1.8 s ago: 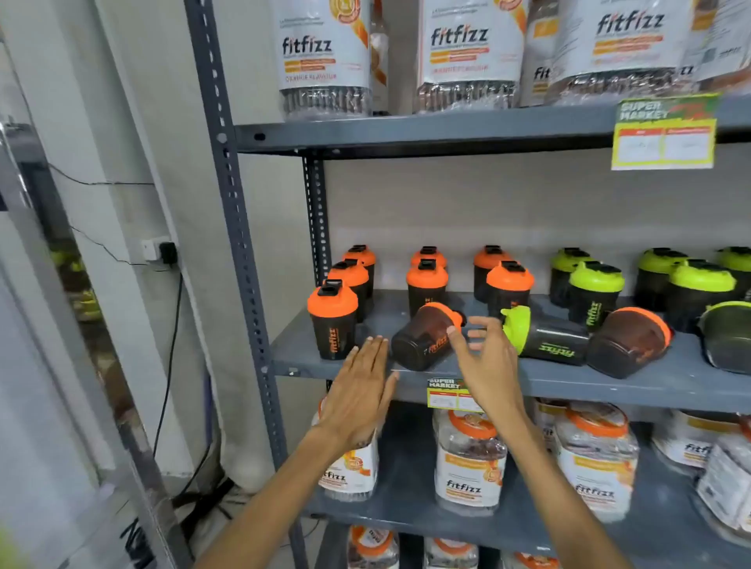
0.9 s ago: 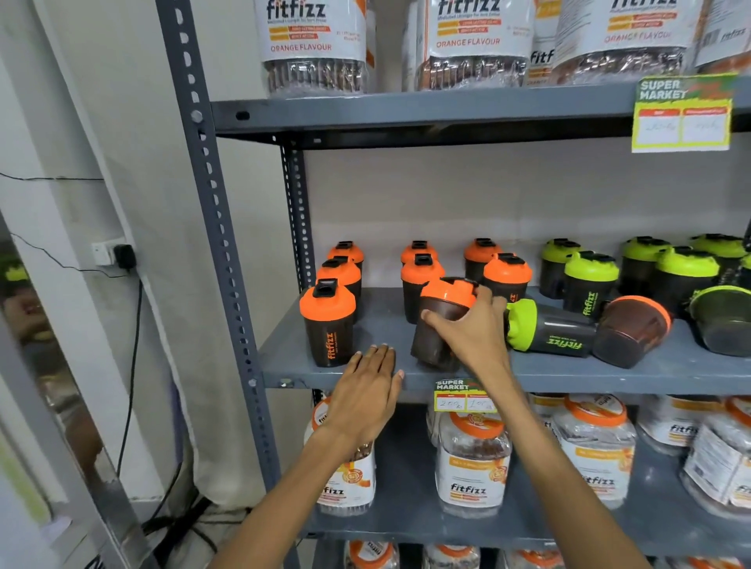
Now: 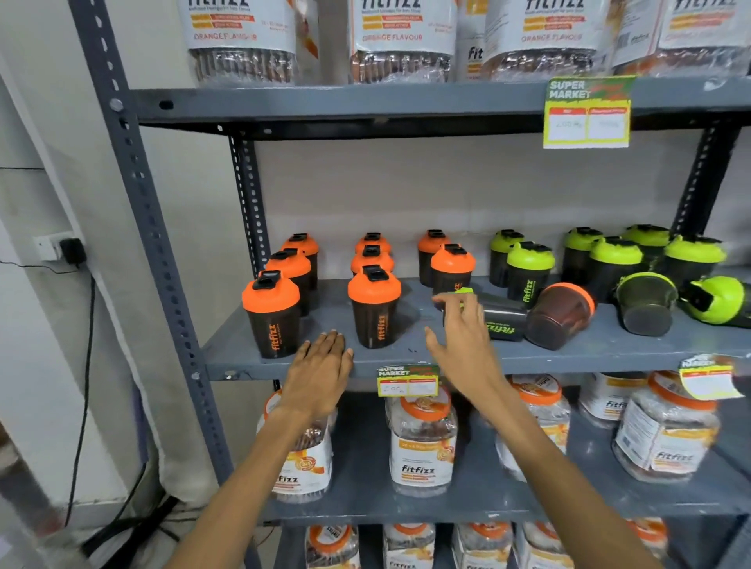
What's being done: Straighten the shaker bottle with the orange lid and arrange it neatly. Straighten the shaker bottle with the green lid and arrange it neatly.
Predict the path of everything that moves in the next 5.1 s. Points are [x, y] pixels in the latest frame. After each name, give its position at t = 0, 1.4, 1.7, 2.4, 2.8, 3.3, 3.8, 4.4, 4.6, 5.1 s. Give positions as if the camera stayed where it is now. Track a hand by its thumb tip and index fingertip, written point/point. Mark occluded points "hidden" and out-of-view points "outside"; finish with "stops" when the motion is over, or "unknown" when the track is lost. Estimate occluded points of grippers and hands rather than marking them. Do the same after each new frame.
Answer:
green-lidded shaker bottle: [490, 317] [514, 294] stops
orange-lidded shaker bottle: [559, 316] [559, 316] [558, 318] [588, 316] [508, 310] [466, 299] stops
green-lidded shaker bottle: [645, 304] [645, 304] [645, 304] [645, 304] [645, 304] [645, 304] [645, 304] [641, 304] [626, 305] [631, 306]
left hand: [347, 351]/[341, 334] [354, 349]/[346, 333] [355, 350]/[345, 334] [354, 351]/[345, 337] [354, 350]/[346, 336] [353, 351]/[346, 336] [415, 371]/[405, 354] [635, 337]/[608, 320] [620, 327]/[597, 323] [616, 330]/[594, 333]
right hand: [427, 329]/[436, 299] [505, 299]/[534, 261] [567, 281]/[613, 288] [571, 311]/[630, 313] [478, 331]/[540, 295] [429, 315]/[495, 282] [516, 341]/[526, 335] [688, 302]/[707, 292] [663, 289]/[696, 293] [652, 289]/[691, 300]

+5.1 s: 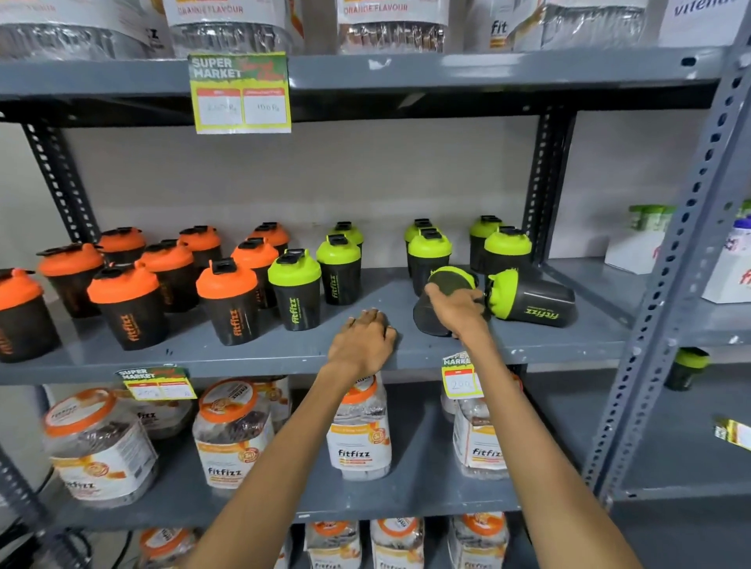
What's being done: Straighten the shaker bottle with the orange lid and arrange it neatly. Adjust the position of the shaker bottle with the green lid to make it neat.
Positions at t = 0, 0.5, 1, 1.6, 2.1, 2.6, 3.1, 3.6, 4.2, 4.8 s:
green-lidded shaker bottle: [442, 300] [439, 271] [439, 287] [439, 289] [439, 289] [439, 289] [439, 289] [437, 283] [445, 286] [447, 287]
green-lidded shaker bottle: [532, 299] [532, 299] [532, 299] [520, 296] [522, 272] [525, 283] [526, 282] [526, 280] [532, 284] [535, 285]
left hand: [387, 328]/[380, 330] [390, 329]/[382, 330] [391, 329]/[383, 326] [408, 326]/[400, 321] [409, 327]/[400, 321] [405, 323]/[391, 303] [479, 304]/[413, 298] [463, 307]/[413, 298] [470, 310]/[427, 298] [473, 311]/[426, 297]
right hand: [428, 283]/[481, 294] [415, 300]/[468, 271] [419, 316]/[468, 291] [533, 318]/[532, 262] [515, 303]/[546, 260] [511, 304]/[551, 275] [504, 311]/[568, 283] [506, 312]/[559, 284] [514, 316]/[562, 286] [516, 316]/[565, 287]

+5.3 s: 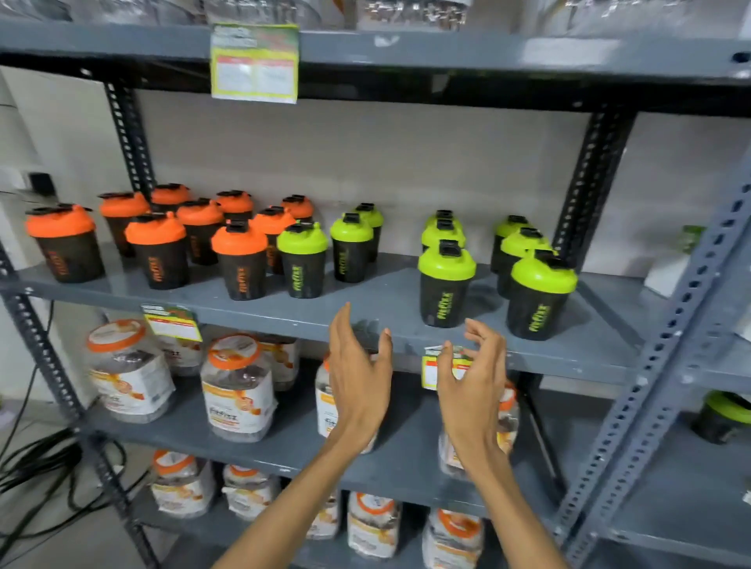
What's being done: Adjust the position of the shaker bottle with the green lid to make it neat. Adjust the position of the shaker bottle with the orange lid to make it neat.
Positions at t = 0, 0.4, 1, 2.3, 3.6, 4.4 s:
green-lidded shaker bottle: [303, 259] [303, 259] [301, 253] [331, 265] [272, 263] [272, 263]
orange-lidded shaker bottle: [65, 243] [65, 243] [65, 243] [65, 243] [93, 243] [94, 244]
left hand: [384, 329]/[346, 302] [256, 279]/[201, 258] [255, 281]/[209, 256] [262, 285]/[224, 256] [83, 259]/[23, 243] [76, 261]/[40, 240]
right hand: [452, 345]/[471, 322] [301, 290]/[334, 266] [276, 276]/[321, 259] [306, 291]/[353, 270] [127, 269]/[192, 251] [121, 270]/[165, 254]

